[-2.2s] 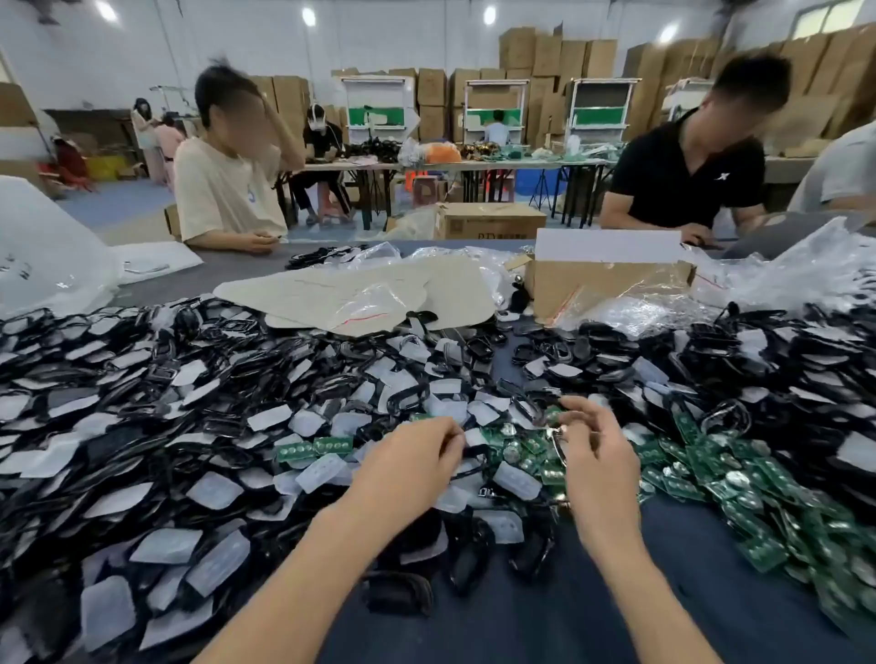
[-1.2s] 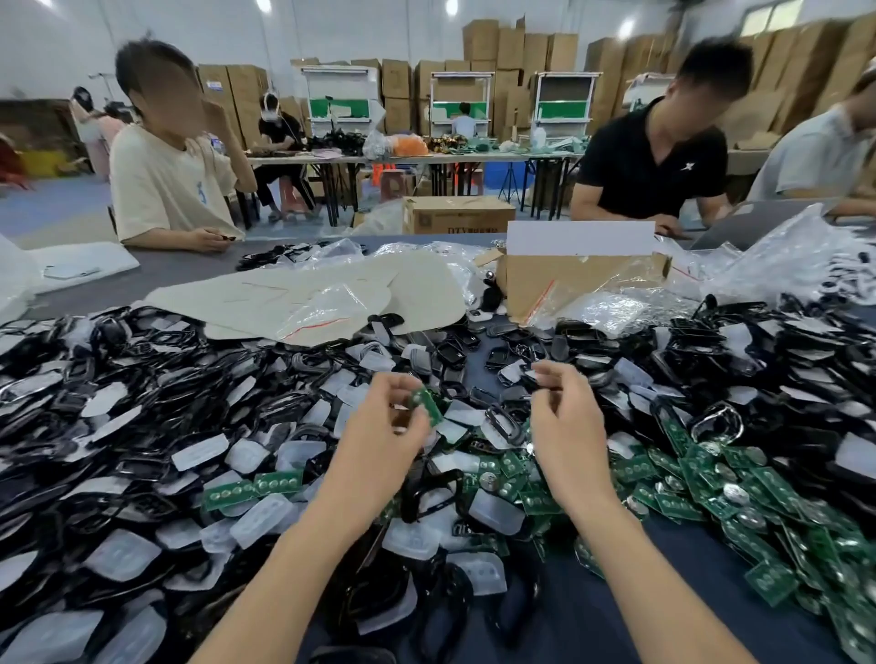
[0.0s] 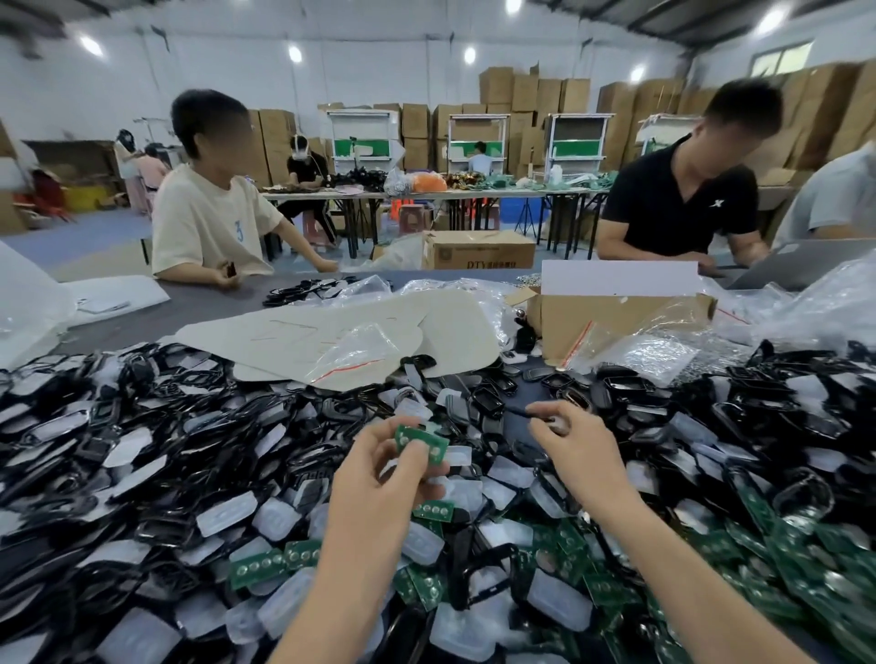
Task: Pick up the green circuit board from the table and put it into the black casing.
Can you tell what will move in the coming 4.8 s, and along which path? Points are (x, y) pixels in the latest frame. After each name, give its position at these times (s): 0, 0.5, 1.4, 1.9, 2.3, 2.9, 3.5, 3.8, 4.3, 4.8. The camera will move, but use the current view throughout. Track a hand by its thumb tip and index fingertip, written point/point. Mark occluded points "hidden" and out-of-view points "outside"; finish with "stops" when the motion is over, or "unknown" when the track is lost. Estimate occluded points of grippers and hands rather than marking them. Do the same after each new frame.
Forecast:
green circuit board: (422, 442) (438, 475) (451, 486) (452, 482) (451, 477) (464, 486) (474, 495) (474, 487) (255, 433) (162, 400)
black key fob casing half: (553, 424) (485, 462) (460, 466) (461, 473) (452, 473) (463, 480) (471, 490) (475, 487) (253, 441) (160, 407)
left hand: (417, 442)/(418, 422) (435, 473)/(437, 459) (449, 485)/(444, 472) (452, 482)/(447, 472) (452, 481)/(429, 438) (451, 482)/(461, 473) (454, 492)/(466, 473) (448, 485)/(450, 463) (82, 457)/(128, 470) outside
right hand: (533, 421)/(524, 413) (496, 489)/(488, 460) (472, 496)/(466, 462) (470, 495)/(465, 462) (468, 496)/(462, 463) (467, 489)/(468, 470) (457, 504)/(465, 487) (462, 497)/(469, 485) (243, 432)/(243, 423) (145, 395)/(142, 395)

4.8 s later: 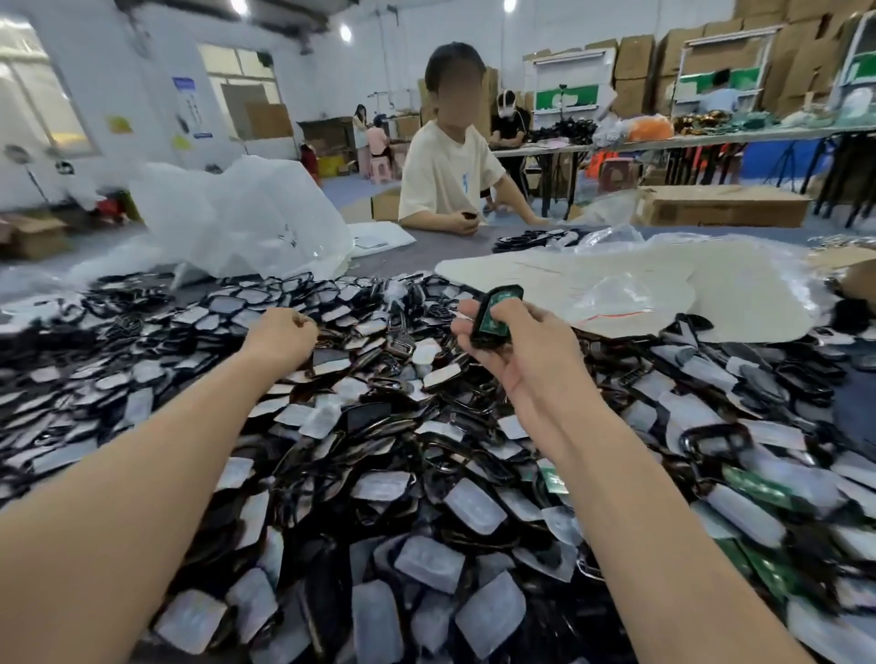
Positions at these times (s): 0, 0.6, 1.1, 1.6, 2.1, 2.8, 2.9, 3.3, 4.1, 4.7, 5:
green circuit board: (498, 311) (531, 338) (535, 342) (538, 343) (586, 348) hidden hidden hidden hidden hidden hidden
black key fob casing half: (495, 316) (528, 341) (531, 346) (536, 346) (585, 352) outside outside outside outside outside outside
black casing half with translucent button pad: hidden hidden hidden hidden (457, 264) outside outside outside outside outside outside
left hand: (304, 325)/(309, 345) (344, 311)/(334, 314) (345, 317)/(321, 317) (324, 314)/(317, 324) (459, 272)/(453, 263) outside outside outside (864, 468)/outside outside outside
right hand: (490, 303)/(479, 304) (520, 327)/(513, 327) (523, 332)/(522, 332) (529, 330)/(523, 330) (578, 331)/(576, 309) outside outside outside outside outside outside

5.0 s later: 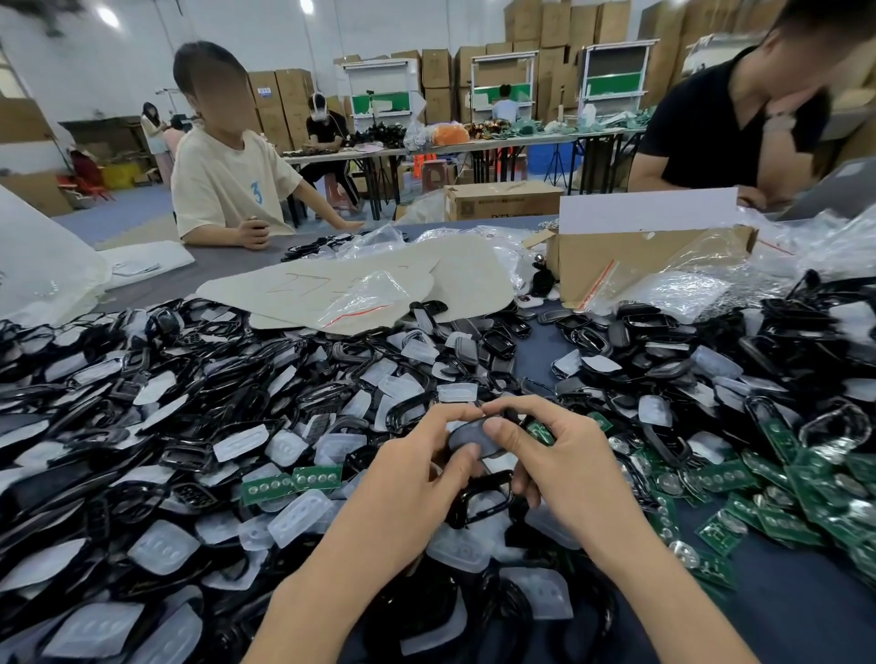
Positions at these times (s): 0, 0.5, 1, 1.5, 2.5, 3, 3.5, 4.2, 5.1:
green circuit board: hidden (527, 435) (495, 426) (499, 428) (475, 438) hidden hidden hidden hidden
black key fob casing half: (517, 427) (527, 444) (497, 428) (503, 429) (482, 435) (488, 435) (492, 427) (503, 410) (475, 426)
black casing half with translucent button pad: (474, 437) (433, 400) (446, 401) (457, 409) (462, 407) (481, 427) (488, 419) (500, 402) (473, 418)
left hand: (478, 447)/(488, 415) (440, 407)/(433, 395) (453, 411)/(441, 396) (468, 429)/(459, 408) (459, 421)/(461, 364) (495, 451)/(487, 375) (490, 439)/(494, 416) (468, 406)/(480, 412) (450, 410)/(463, 419)
right hand: (487, 419)/(483, 408) (510, 428)/(496, 399) (471, 431)/(467, 416) (473, 421)/(472, 434) (479, 418)/(455, 430) (490, 397)/(462, 419) (505, 395)/(457, 425) (494, 397)/(479, 394) (483, 423)/(472, 401)

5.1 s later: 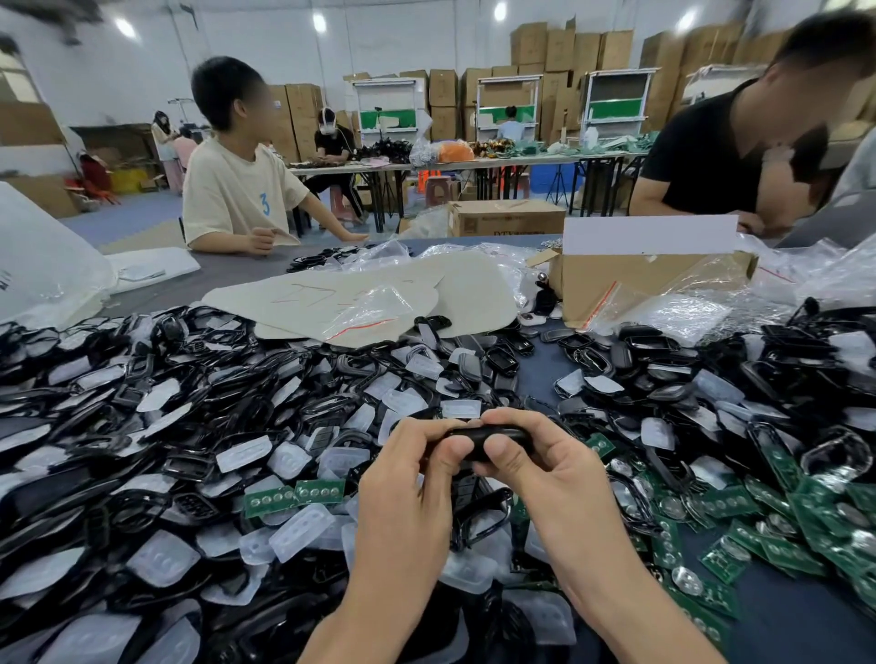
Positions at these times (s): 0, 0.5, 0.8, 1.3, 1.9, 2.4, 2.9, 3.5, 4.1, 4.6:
black key fob casing half: (482, 445) (482, 452) (479, 451) (470, 443) (475, 447) (469, 439) (489, 442) (496, 444) (494, 439) (466, 434)
black casing half with translucent button pad: (480, 437) (479, 443) (476, 444) (469, 436) (474, 441) (466, 433) (486, 438) (493, 440) (491, 435) (464, 429)
left hand: (458, 428)/(470, 437) (479, 436)/(479, 429) (485, 443)/(487, 436) (458, 428)/(473, 421) (460, 447)/(472, 439) (455, 437)/(472, 421) (481, 447)/(492, 412) (479, 457)/(501, 413) (477, 446)/(501, 411) (454, 415)/(461, 400)
right hand: (490, 442)/(480, 419) (495, 434)/(478, 422) (492, 445)/(474, 433) (490, 432)/(480, 411) (479, 452)/(473, 438) (506, 425)/(448, 422) (515, 436)/(466, 420) (516, 435)/(471, 413) (518, 436)/(471, 412) (490, 428)/(460, 406)

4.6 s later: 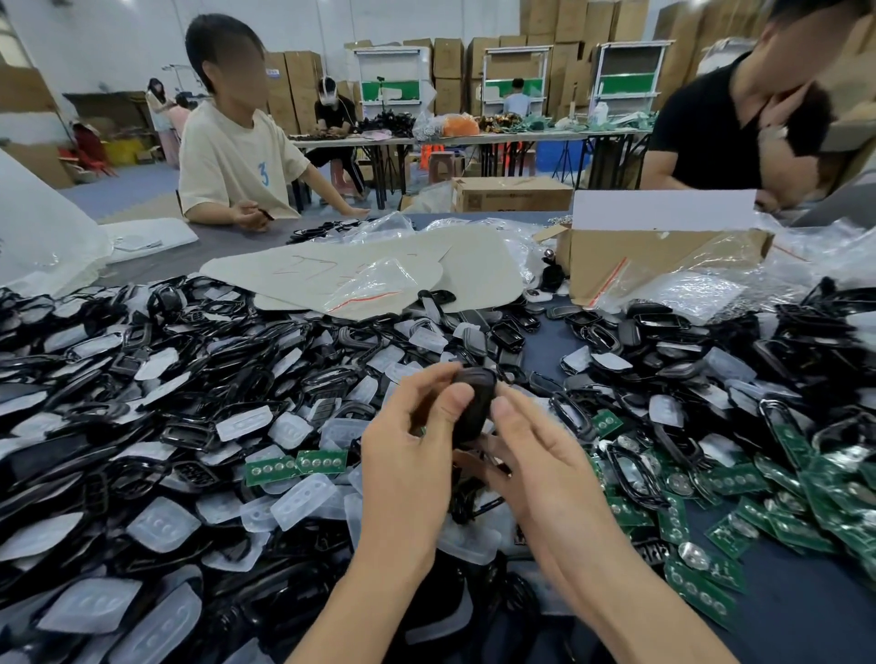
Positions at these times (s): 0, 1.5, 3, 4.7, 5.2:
black key fob casing half: (474, 405) (494, 407) (490, 409) hidden hidden
black casing half with translucent button pad: (471, 400) (491, 401) (490, 401) hidden hidden
left hand: (461, 386)/(469, 370) (469, 411)/(498, 387) (472, 420)/(487, 413) unknown
right hand: (498, 400)/(467, 377) (521, 401)/(479, 374) (507, 404)/(498, 396) unknown

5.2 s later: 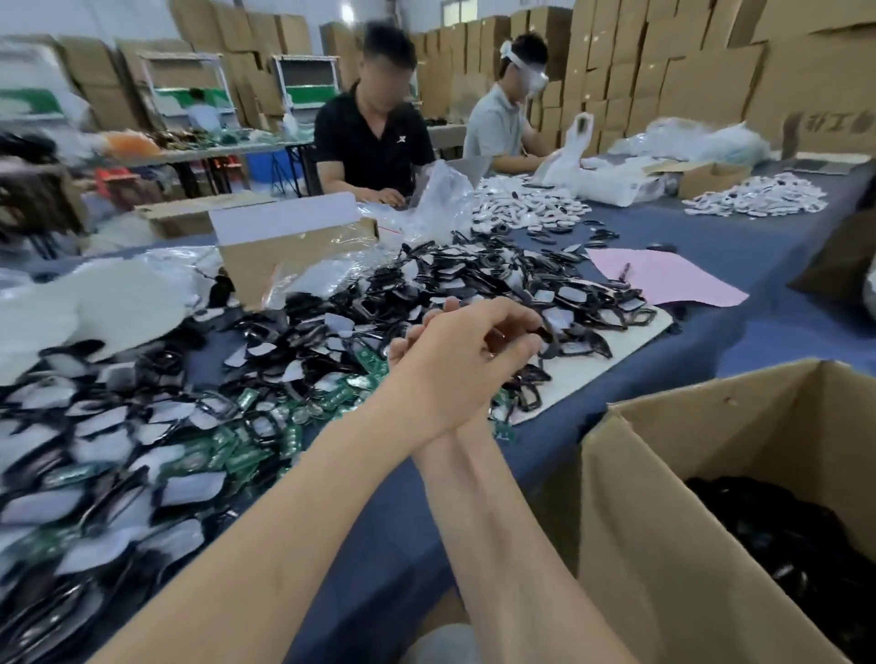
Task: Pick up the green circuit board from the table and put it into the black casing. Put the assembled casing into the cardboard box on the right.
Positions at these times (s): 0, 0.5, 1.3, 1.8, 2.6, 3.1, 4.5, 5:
black plastic shell: hidden (8, 633) outside outside (70, 606) (83, 619) hidden hidden
left hand: (541, 339)/(543, 323) (49, 508)/(59, 492) outside/(35, 587) (8, 641)/(6, 601) (39, 610)/(56, 587) outside outside outside

